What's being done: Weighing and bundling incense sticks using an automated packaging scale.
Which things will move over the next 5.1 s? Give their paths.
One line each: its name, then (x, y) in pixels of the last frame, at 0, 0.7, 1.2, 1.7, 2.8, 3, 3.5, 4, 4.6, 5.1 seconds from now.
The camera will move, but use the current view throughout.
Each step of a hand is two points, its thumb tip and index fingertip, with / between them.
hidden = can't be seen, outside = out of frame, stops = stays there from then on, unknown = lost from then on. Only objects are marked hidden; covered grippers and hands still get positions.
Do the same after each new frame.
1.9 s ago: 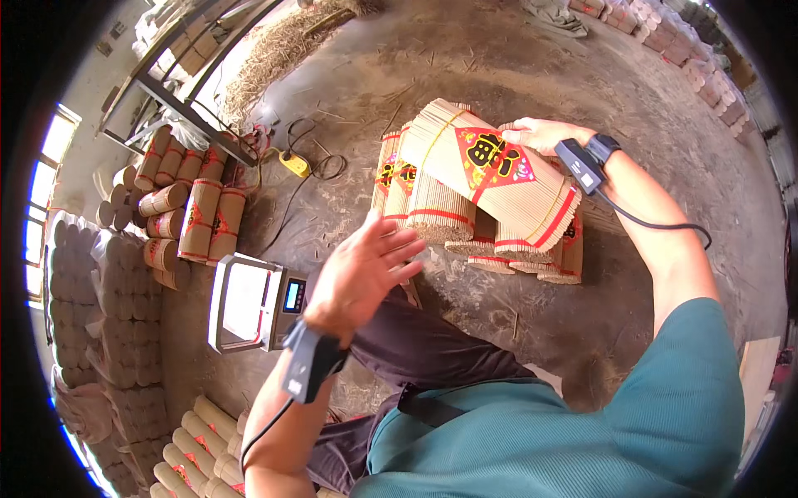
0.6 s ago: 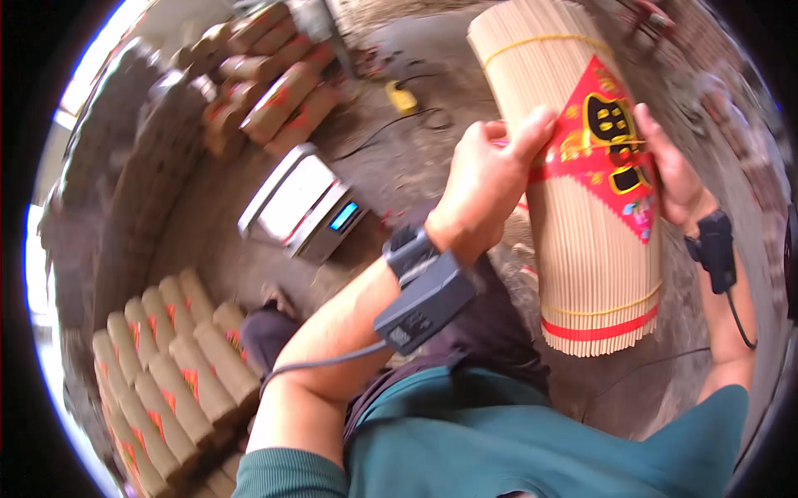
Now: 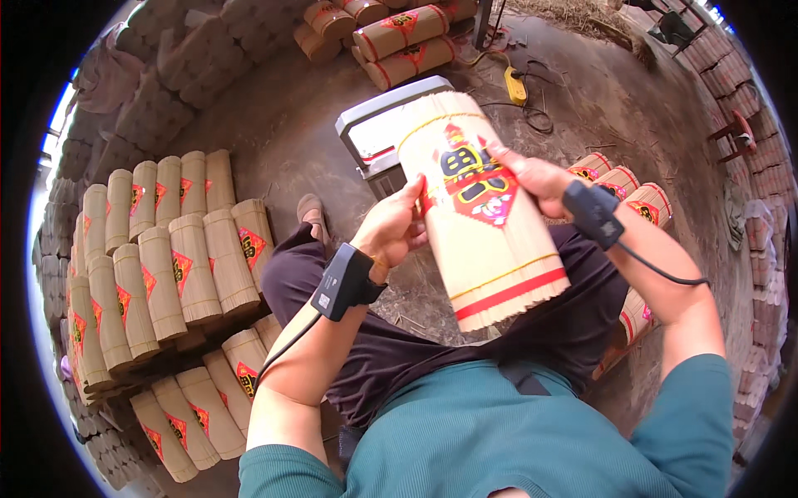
incense stick bundle with red label: (480, 209) (422, 192) (419, 194) (420, 197) (421, 192) (422, 192) (420, 194) (434, 201) (424, 207) (442, 230)
left hand: (419, 175)/(432, 193) (397, 166)/(406, 179) (391, 169)/(404, 179) (395, 169)/(401, 184) (404, 169)/(405, 178) (403, 169)/(405, 179) (401, 172)/(402, 184) (401, 177)/(419, 189) (421, 183)/(490, 205) (439, 204)/(516, 213)
right hand: (487, 145)/(471, 178) (431, 160)/(423, 172) (422, 166)/(421, 176) (424, 167)/(427, 176) (426, 158)/(423, 173) (426, 159)/(425, 174) (425, 160)/(425, 174) (453, 153)/(459, 181) (538, 154)/(542, 121) (546, 153)/(563, 113)

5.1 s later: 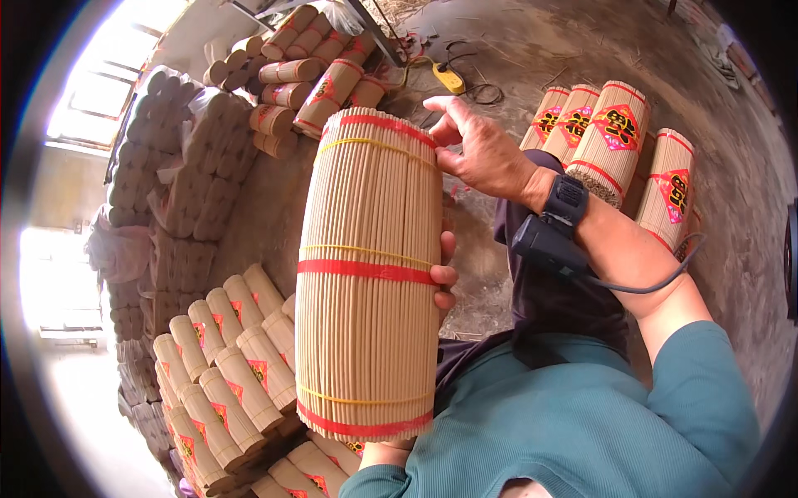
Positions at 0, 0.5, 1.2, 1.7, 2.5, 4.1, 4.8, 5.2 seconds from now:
incense stick bundle with red label: (370, 274) (370, 270) (361, 248) (429, 214) (704, 249) (679, 288) (696, 297) (696, 297)
left hand: (356, 258)/(432, 222) (357, 268)/(444, 221) (355, 228)/(442, 200) (420, 173)/(527, 176) (636, 126)/(621, 121) (244, 169)/(252, 182) (246, 209)/(256, 220) (248, 319)/(260, 318)
right hand: (436, 151)/(429, 106) (442, 145)/(432, 97) (696, 261)/(697, 201) (676, 321)/(666, 252) (736, 269)/(707, 241) (685, 290)/(700, 293) (698, 294)/(699, 290) (623, 301)/(614, 291)

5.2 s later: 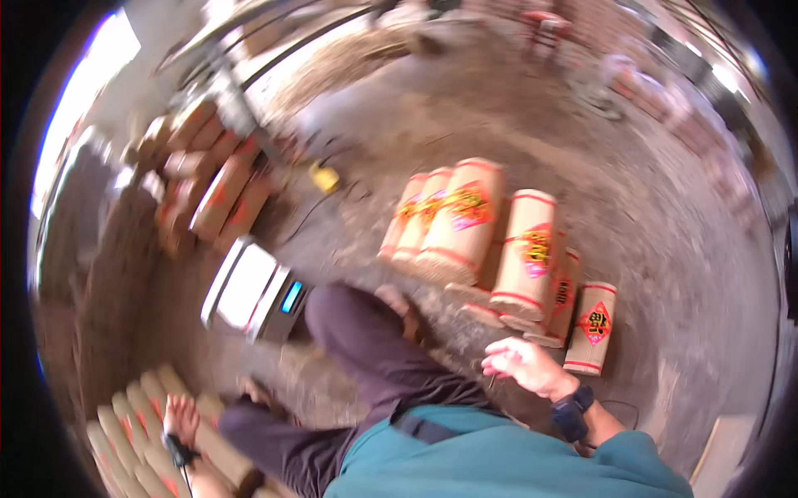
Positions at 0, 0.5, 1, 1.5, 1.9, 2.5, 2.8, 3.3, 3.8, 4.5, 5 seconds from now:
incense stick bundle with red label: outside outside outside outside outside outside outside (192, 477) (218, 384) (257, 360) (264, 360)
left hand: (172, 402)/(182, 402) outside outside outside outside outside outside (191, 483)/(182, 450) (201, 400)/(207, 360) (218, 377)/(225, 341) (217, 370)/(240, 329)
right hand: (493, 364)/(485, 356) (307, 348)/(302, 339) (179, 432)/(190, 432) (275, 493)/(283, 488) outside/(310, 470) (275, 497)/(286, 489) outside (202, 490)/(167, 472) (214, 424)/(176, 387) (218, 397)/(182, 349) (198, 376)/(166, 322)

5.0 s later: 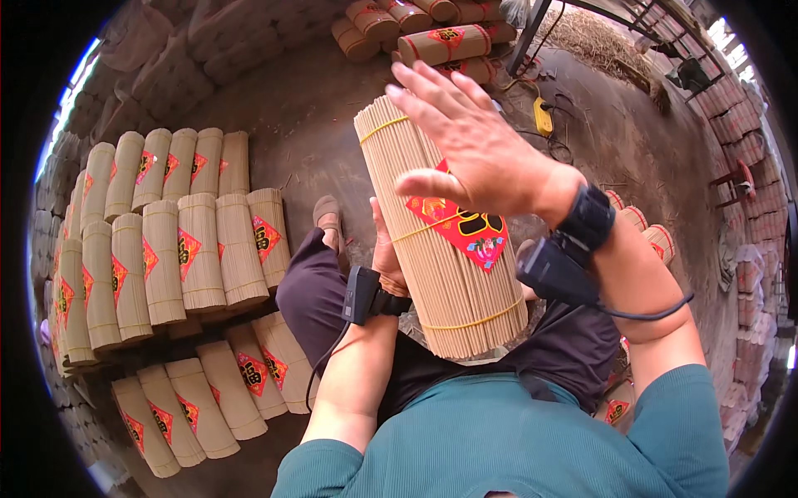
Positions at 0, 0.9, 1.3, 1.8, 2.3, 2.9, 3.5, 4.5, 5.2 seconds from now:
incense stick bundle with red label: (440, 230) (439, 227) (457, 231) (461, 235) (463, 225) (458, 208) (459, 205) stops
left hand: (367, 195)/(438, 178) (371, 202)/(437, 181) (384, 201)/(445, 193) (429, 206)/(440, 210) (434, 202)/(435, 205) (430, 188)/(431, 194) (437, 180)/(435, 186) (434, 191)/(445, 201) (442, 191)/(453, 202)
right hand: (400, 195)/(400, 91) (461, 241)/(468, 142) (519, 190)/(466, 204) (503, 212)/(466, 212) (497, 202)/(467, 205) (484, 180)/(458, 187) (480, 178)/(461, 186) (482, 200)/(469, 204) (480, 224)/(475, 196)

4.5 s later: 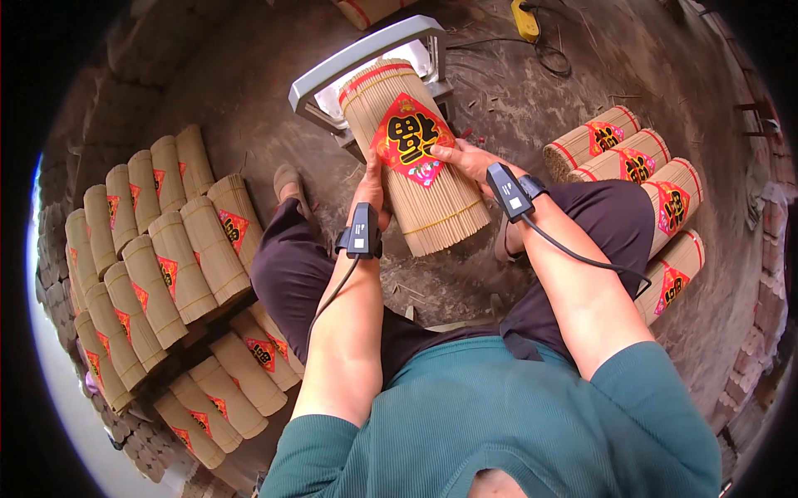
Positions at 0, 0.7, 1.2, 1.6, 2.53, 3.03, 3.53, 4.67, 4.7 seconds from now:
incense stick bundle with red label: (413, 152) (413, 153) (411, 151) (394, 117) (377, 93) stops
left hand: (372, 147)/(398, 149) (379, 147)/(406, 148) (387, 155)/(404, 153) (364, 125)/(382, 125) (360, 101)/(376, 108) (363, 99)/(380, 105) (390, 138)/(390, 129) (373, 119)/(380, 115) (373, 119)/(381, 114)
right hand: (432, 147)/(428, 147) (431, 182)/(433, 137) (426, 170)/(434, 135) (401, 135)/(425, 103) (380, 104)/(426, 89) (385, 109)/(431, 88) (412, 135)/(438, 105) (404, 116)/(415, 95) unknown

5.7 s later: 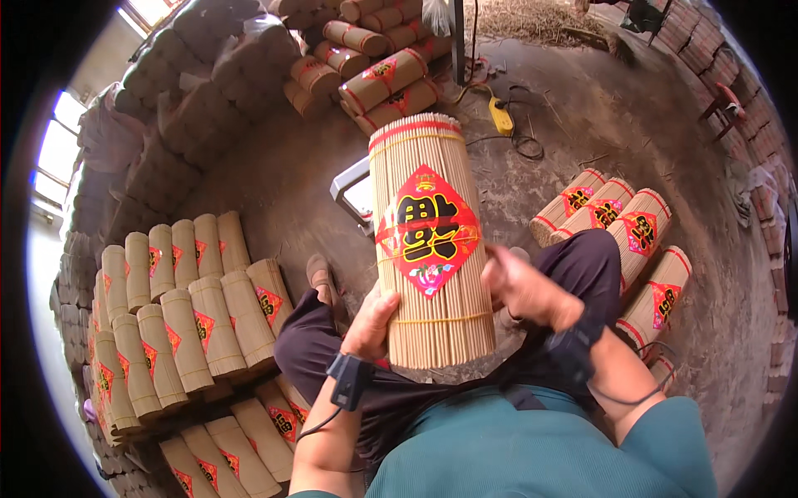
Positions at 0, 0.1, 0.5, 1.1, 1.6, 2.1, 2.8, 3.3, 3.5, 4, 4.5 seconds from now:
incense stick bundle with red label: (429, 239) (439, 235) (425, 174) (377, 245) (424, 266) (423, 251) (416, 243) stops
left hand: (398, 293)/(415, 268) (400, 298)/(421, 263) (421, 298)/(416, 258) (276, 268)/(323, 219) (370, 245)/(406, 240) (390, 236)/(405, 237) (379, 227)/(397, 230) (384, 225)/(402, 229) (387, 223)/(406, 227) (377, 227)/(399, 230) (374, 228)/(397, 231)
right hand: (486, 269)/(474, 247) (517, 217)/(470, 237) (555, 149)/(462, 131) (495, 231)/(469, 207) (449, 230)/(420, 237) (434, 221)/(427, 222) (420, 211)/(416, 212) (423, 215)/(420, 222) (424, 213)/(419, 217) (417, 214)/(408, 218) (414, 214)/(409, 217)

